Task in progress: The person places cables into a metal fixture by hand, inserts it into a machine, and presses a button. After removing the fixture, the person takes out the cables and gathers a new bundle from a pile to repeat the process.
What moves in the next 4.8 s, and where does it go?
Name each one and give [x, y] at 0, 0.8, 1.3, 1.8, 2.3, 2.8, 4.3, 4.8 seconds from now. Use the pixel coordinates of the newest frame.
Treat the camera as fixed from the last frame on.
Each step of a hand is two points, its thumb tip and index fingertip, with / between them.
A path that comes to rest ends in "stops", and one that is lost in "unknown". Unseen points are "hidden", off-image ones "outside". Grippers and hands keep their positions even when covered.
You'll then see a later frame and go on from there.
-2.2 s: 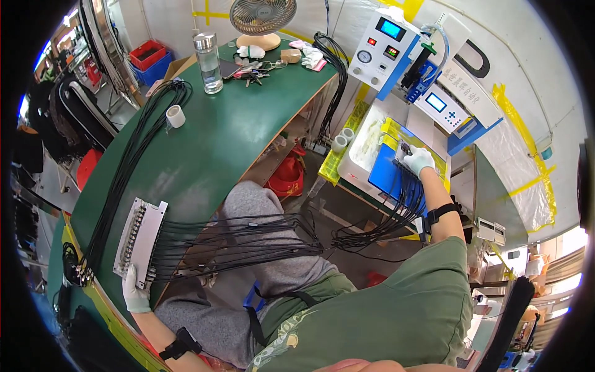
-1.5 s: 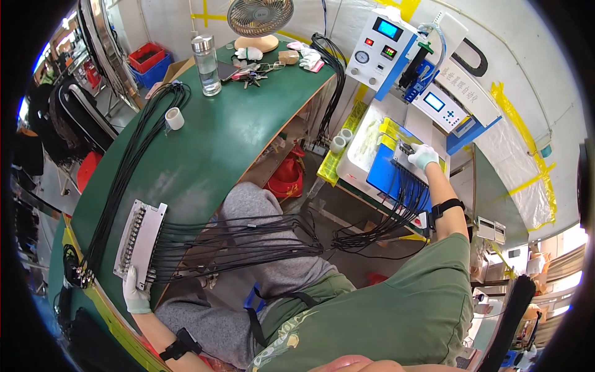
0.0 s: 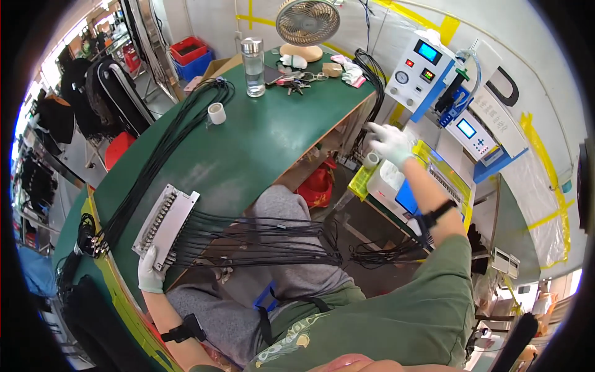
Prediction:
hinged metal cable fixture: [165, 226] [164, 224] [164, 223] [171, 223] [177, 218] [172, 230] stops
dark-handled pliers: [370, 130] [295, 110] [295, 110] [295, 110] [295, 110] [296, 111] [167, 244] [159, 249]
bundle of black cables: [260, 240] [260, 240] [260, 240] [255, 231] [253, 232] [243, 241] [236, 254] [236, 254]
left hand: [153, 248]/[153, 234] [150, 245]/[151, 234] [150, 242]/[151, 233] [162, 245]/[165, 230] [151, 238]/[159, 230] [170, 261]/[162, 237] [173, 258]/[163, 235] [174, 258]/[163, 235]
right hand: [374, 142]/[369, 126] [467, 231]/[477, 218] [450, 246]/[458, 231] [396, 135]/[393, 126] [304, 116]/[309, 97] [311, 119]/[312, 97] [185, 236]/[180, 225] [177, 238]/[159, 230]

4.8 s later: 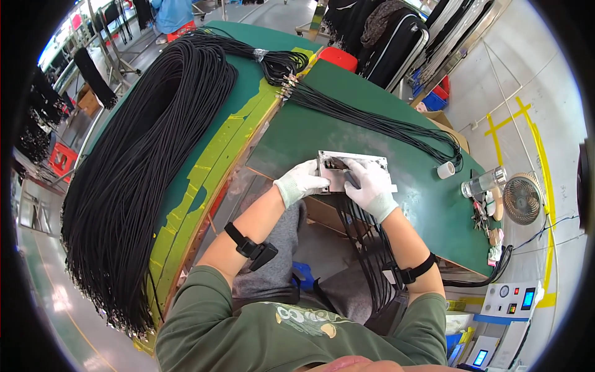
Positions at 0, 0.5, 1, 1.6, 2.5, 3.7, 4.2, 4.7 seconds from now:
hinged metal cable fixture: [351, 172] [352, 171] [351, 172] [352, 172] [351, 173] [355, 176] [361, 176] [371, 174]
dark-handled pliers: [349, 175] [341, 172] [340, 168] [343, 166] [345, 161] [376, 156] [438, 211] [468, 243]
left hand: [327, 184]/[339, 162] [326, 184]/[337, 164] [325, 184]/[336, 163] [326, 182]/[339, 162] [328, 184]/[337, 164] [327, 184]/[337, 164] [331, 187]/[336, 169] [346, 183]/[333, 172]
right hand: [348, 181]/[348, 159] [343, 181]/[341, 158] [344, 176]/[339, 160] [346, 175]/[343, 155] [347, 166]/[342, 146] [377, 168]/[374, 148] [453, 209]/[457, 206] [405, 184]/[409, 193]

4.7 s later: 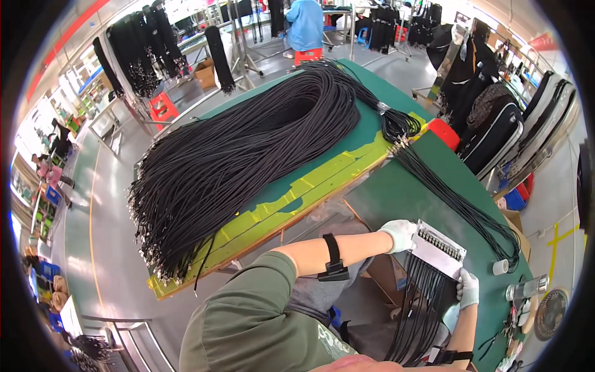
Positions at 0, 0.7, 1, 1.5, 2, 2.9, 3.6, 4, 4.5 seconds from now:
hinged metal cable fixture: [437, 250] [427, 246] [427, 247] [425, 248] [422, 251] [438, 252] [438, 252] [428, 242] [409, 244]
bundle of black cables: [418, 316] [418, 316] [414, 321] [427, 314] [408, 312] [435, 285] [460, 208] [451, 201] [451, 201]
left hand: [415, 248]/[408, 235] [357, 170]/[364, 167] [386, 237]/[399, 204] [396, 252]/[412, 221] [396, 253]/[410, 224] [436, 199]/[439, 218] [405, 146]/[406, 159] [385, 199]/[381, 194] [353, 225]/[353, 218]
right hand: [461, 269]/[461, 279] [442, 308]/[448, 299] [433, 313]/[421, 314] [432, 294]/[417, 292] [407, 309]/[396, 309] [423, 356]/[434, 352] [479, 243]/[489, 229] [424, 273]/[440, 252] [431, 257]/[441, 239]

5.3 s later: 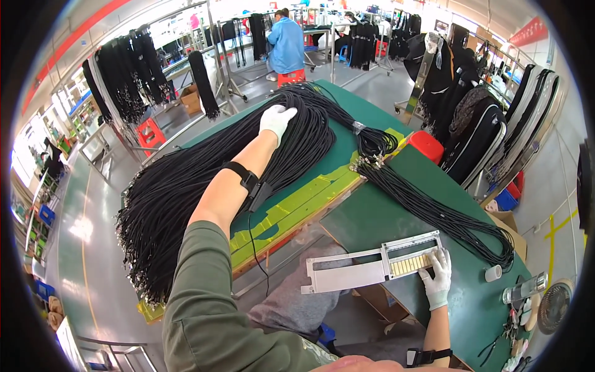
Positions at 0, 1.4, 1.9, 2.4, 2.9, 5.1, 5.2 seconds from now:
hinged metal cable fixture: [392, 260] [391, 260] [392, 260] [412, 253] stops
bundle of black cables: hidden [282, 109] [241, 146] [275, 193] [277, 183] [455, 308] [454, 308]
left hand: [295, 110]/[288, 112] [294, 115]/[290, 114] [230, 84]/[239, 88] [334, 256]/[325, 233] [270, 190]/[283, 177] [413, 262]/[411, 258] [410, 265]/[413, 259]
right hand: [420, 271]/[430, 255] [424, 269]/[430, 256] [442, 261]/[448, 249] [334, 228]/[317, 222] [291, 228]/[291, 224] [428, 298]/[452, 270] [421, 286]/[440, 261]

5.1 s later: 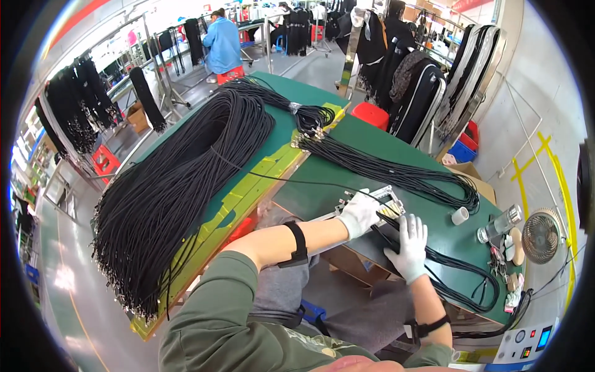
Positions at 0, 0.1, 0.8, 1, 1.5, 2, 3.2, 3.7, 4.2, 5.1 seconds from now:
dark-handled pliers: [481, 289] [481, 289] [481, 289] [481, 289] [481, 289] [478, 289] [466, 241] stops
bundle of black cables: [430, 256] [429, 256] [428, 259] [424, 261] [428, 268] [426, 266] [428, 253] [435, 262] [428, 256] [423, 249]
left hand: [374, 221]/[371, 218] [372, 224]/[373, 218] [128, 177]/[126, 165] [198, 180]/[202, 170] [357, 229]/[370, 213] [351, 222]/[365, 216] [358, 219]/[367, 215] [367, 226]/[373, 221] [126, 133]/[135, 122] [122, 222]/[138, 227]
right hand: [399, 252]/[415, 220] [389, 243]/[401, 214] [394, 237]/[396, 226] [390, 238]/[393, 229] [389, 246]/[393, 236] [478, 293]/[482, 295] [456, 276]/[462, 264] [394, 251]/[410, 221] [390, 238]/[392, 228] [398, 233]/[400, 223]

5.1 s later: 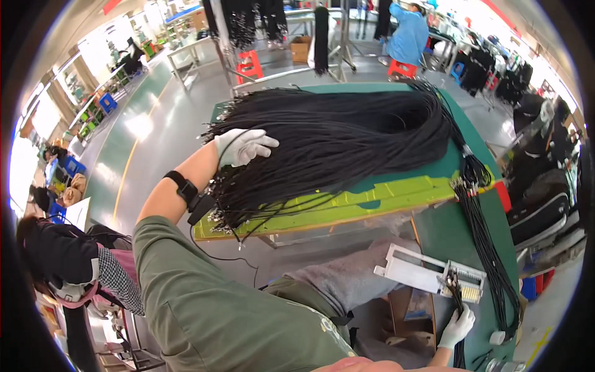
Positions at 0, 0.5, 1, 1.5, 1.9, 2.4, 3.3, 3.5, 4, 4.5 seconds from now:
hinged metal cable fixture: [444, 277] [444, 277] [444, 277] [447, 258] [449, 259] [447, 266] [436, 281] stops
bundle of black cables: [459, 339] [458, 344] [457, 345] [457, 352] [458, 352] [457, 353] [460, 351] [462, 347] [464, 344] [468, 340]
left hand: [265, 130]/[275, 145] [298, 88]/[299, 72] [405, 241]/[416, 231] [423, 237]/[437, 230] [423, 241]/[441, 233] [420, 260]/[444, 247] [437, 271]/[449, 257] [435, 273]/[446, 264] [444, 276]/[444, 271] [438, 280]/[440, 276]
right hand: [457, 313]/[464, 307] [456, 312]/[463, 305] [449, 305]/[454, 304] [449, 291]/[457, 290] [451, 286]/[457, 287] [452, 294]/[456, 295] [467, 299]/[472, 297] [450, 307]/[460, 302] [451, 306]/[454, 303] [439, 298]/[450, 291]

